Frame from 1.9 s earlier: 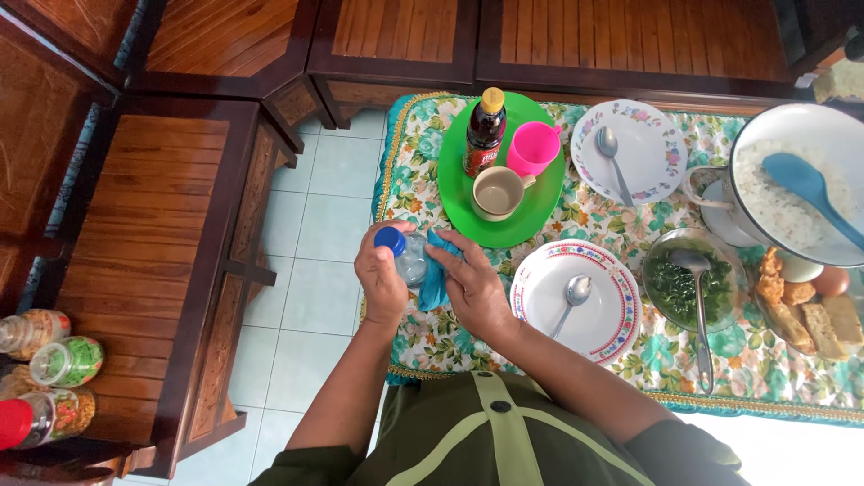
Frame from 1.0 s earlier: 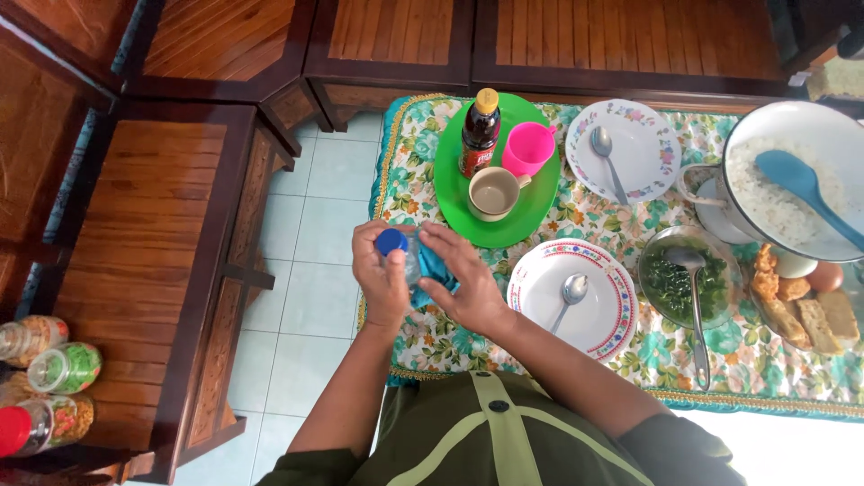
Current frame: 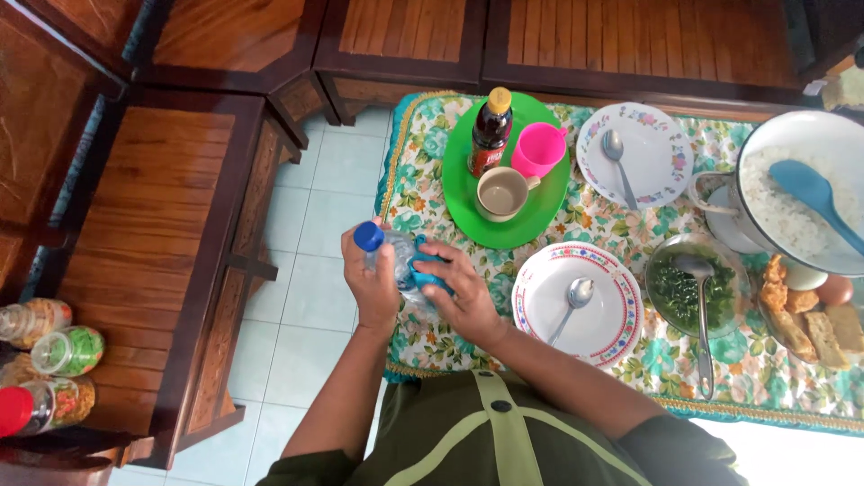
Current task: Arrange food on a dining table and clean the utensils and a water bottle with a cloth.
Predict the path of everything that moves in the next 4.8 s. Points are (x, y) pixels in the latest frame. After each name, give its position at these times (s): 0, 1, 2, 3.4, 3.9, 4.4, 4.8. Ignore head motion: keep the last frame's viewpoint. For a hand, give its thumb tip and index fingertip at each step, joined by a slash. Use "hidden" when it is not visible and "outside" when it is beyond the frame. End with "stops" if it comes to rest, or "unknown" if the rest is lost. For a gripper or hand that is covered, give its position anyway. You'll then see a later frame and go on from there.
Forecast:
clear water bottle with blue cap: (397, 265) (407, 258) (414, 264) (418, 264) (421, 266) (427, 261) (426, 253)
blue cloth: (427, 267) (446, 266) (437, 259) (443, 261) (448, 256) (456, 256) (454, 245)
left hand: (392, 246)/(384, 227) (393, 246)/(396, 224) (387, 247)/(404, 234) (420, 260)/(419, 231) (416, 250)/(411, 235) (436, 251)/(421, 232) (424, 234)/(422, 215)
right hand: (424, 287)/(425, 256) (441, 276)/(444, 234) (428, 257)/(423, 232) (435, 288)/(434, 265) (439, 269)/(440, 252) (445, 269)/(452, 239) (444, 254)/(451, 224)

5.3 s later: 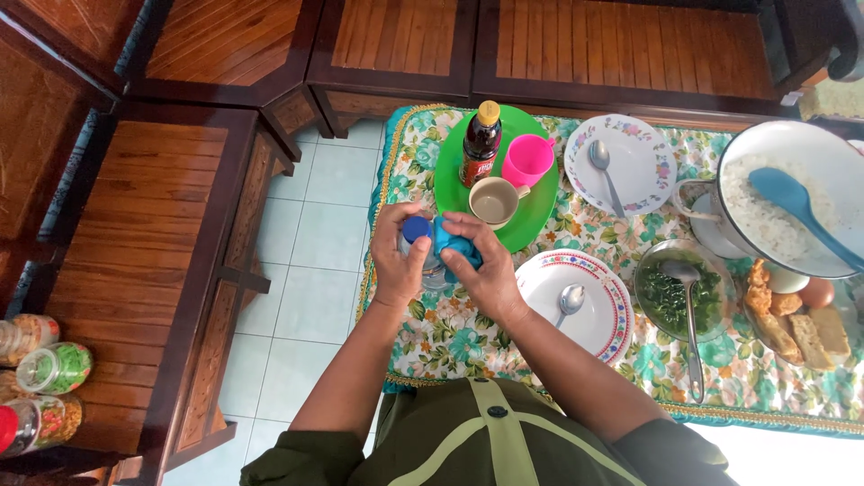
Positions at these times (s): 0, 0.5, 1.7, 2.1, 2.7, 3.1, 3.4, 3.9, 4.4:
blue cloth: (455, 247) (457, 247) (444, 254) (437, 251) (452, 249) (449, 240) (460, 239) (458, 244) (455, 250)
left hand: (430, 237)/(423, 213) (421, 237)/(427, 220) (401, 230)/(403, 220) (404, 229)/(416, 221) (438, 245)/(414, 221) (457, 258)/(440, 229) (460, 261)/(443, 230) (463, 264)/(440, 233) (451, 251)/(427, 218)
right hand: (444, 255)/(448, 227) (446, 248)/(448, 224) (435, 263)/(434, 238) (431, 264)/(431, 238) (443, 252)/(442, 228) (448, 248)/(443, 218) (451, 244)/(449, 216) (449, 250)/(446, 220) (451, 230)/(444, 219)

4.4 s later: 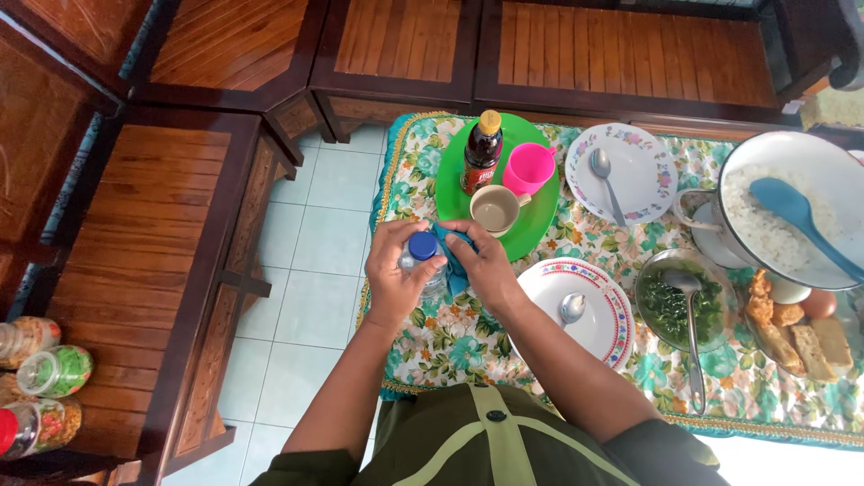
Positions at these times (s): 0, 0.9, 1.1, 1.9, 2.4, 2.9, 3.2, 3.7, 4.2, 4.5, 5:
clear water bottle with blue cap: (427, 265) (446, 270) (446, 270) (445, 264) (439, 264) (447, 271) (447, 267) (440, 266) (443, 274) stops
blue cloth: (455, 258) (475, 259) (473, 263) (470, 261) (465, 261) (475, 263) (476, 260) (467, 259) (472, 262) stops
left hand: (451, 259)/(427, 226) (460, 258)/(446, 232) (463, 263)/(453, 232) (441, 249)/(445, 226) (442, 249)/(441, 226) (459, 265)/(453, 234) (455, 257)/(445, 229) (453, 261)/(442, 230) (444, 245)/(446, 229) (447, 246)/(447, 228) (451, 242)/(445, 216)
right hand: (450, 238)/(444, 227) (464, 251)/(463, 232) (468, 254)/(465, 236) (458, 255)/(461, 234) (457, 253)/(458, 235) (466, 256)/(467, 234) (465, 254)/(465, 235) (457, 255)/(459, 237) (454, 278)/(462, 243) (452, 279)/(463, 245) (465, 265)/(463, 242)

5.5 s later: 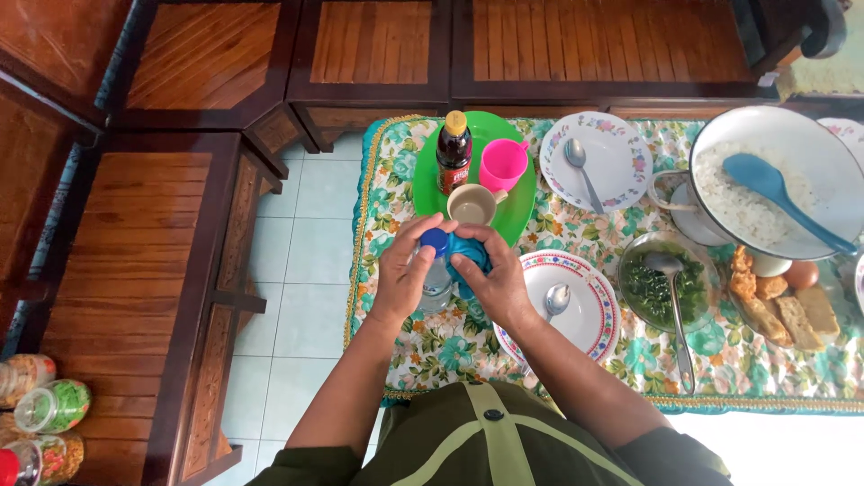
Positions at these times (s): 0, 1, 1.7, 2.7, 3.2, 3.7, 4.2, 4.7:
blue cloth: (467, 259) (461, 253) (451, 264) (453, 271) (442, 265) (453, 262) (455, 277) (461, 271)
left hand: (442, 250)/(441, 216) (440, 261)/(424, 235) (418, 259)/(423, 232) (419, 259)/(416, 246) (404, 242)/(407, 230) (400, 242)/(416, 223) (393, 242)/(407, 224) (427, 252)/(421, 230)
right hand: (456, 256)/(462, 230) (452, 251)/(450, 228) (440, 266)/(442, 239) (445, 259)/(437, 245) (432, 270)/(431, 246) (444, 260)/(441, 240) (447, 280)/(437, 261) (454, 267)/(446, 249)

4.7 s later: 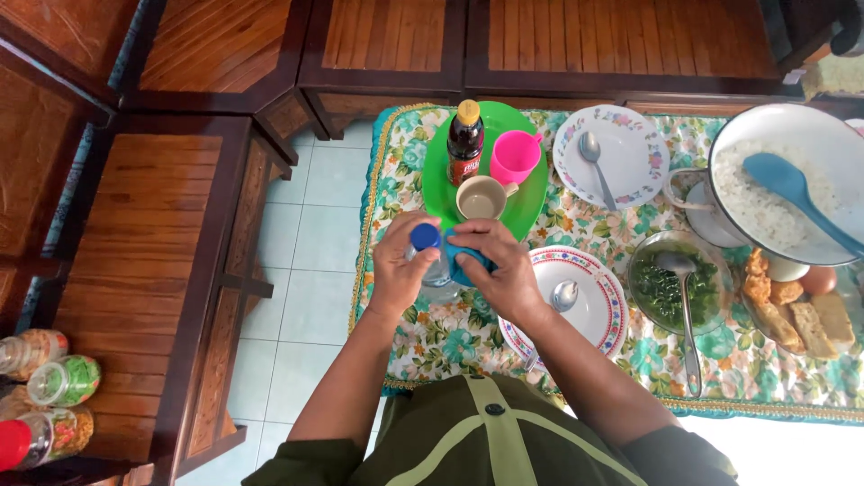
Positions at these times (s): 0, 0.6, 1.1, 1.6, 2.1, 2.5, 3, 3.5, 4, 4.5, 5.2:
clear water bottle with blue cap: (432, 263) (421, 276) (419, 270) (421, 271) (395, 265) (392, 268) (383, 272) (379, 270) (386, 268) (391, 275) (394, 277)
blue cloth: (467, 265) (449, 265) (439, 268) (450, 262) (446, 277) (437, 279) (430, 280) (428, 287) (429, 282) (434, 286) (444, 281)
left hand: (434, 245)/(428, 223) (410, 263)/(420, 229) (412, 250)/(414, 233) (432, 259)/(420, 240) (373, 250)/(370, 241) (375, 250)/(368, 247) (365, 257)/(348, 238) (356, 247)/(337, 230) (368, 252)/(360, 242) (380, 258)/(370, 243) (381, 274)/(380, 249)
right hand: (460, 261)/(453, 242) (447, 257)/(435, 241) (437, 270)/(428, 250) (448, 254)/(438, 238) (443, 267)/(435, 255) (436, 272)/(428, 257) (434, 278)/(426, 262) (427, 274)/(418, 260) (436, 271)/(428, 255) (438, 279)/(430, 262) (442, 274)/(434, 257)

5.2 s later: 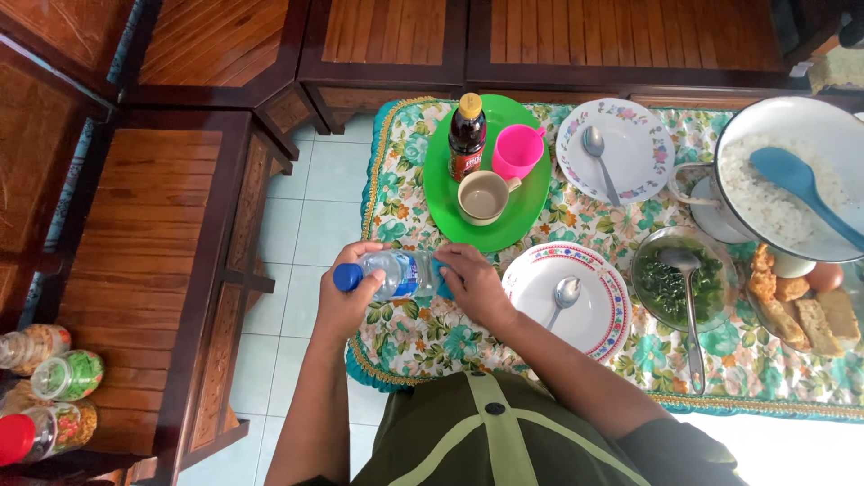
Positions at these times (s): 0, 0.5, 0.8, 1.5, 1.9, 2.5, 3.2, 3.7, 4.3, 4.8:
clear water bottle with blue cap: (393, 274) (393, 274) (391, 269) (391, 267) (390, 268) (380, 262) (378, 269) (382, 270) (384, 275) (387, 275)
blue cloth: (443, 278) (442, 278) (441, 276) (438, 274) (438, 274) (426, 267) (421, 273) (436, 278) (427, 272) (434, 275)
left hand: (379, 271)/(378, 246) (384, 279)/(385, 248) (383, 277)/(376, 238) (380, 260)/(379, 242) (381, 261)/(375, 239) (367, 254)/(357, 236) (369, 268)/(365, 249) (359, 251)/(359, 245) (370, 258)/(372, 243) (381, 271)/(381, 246)

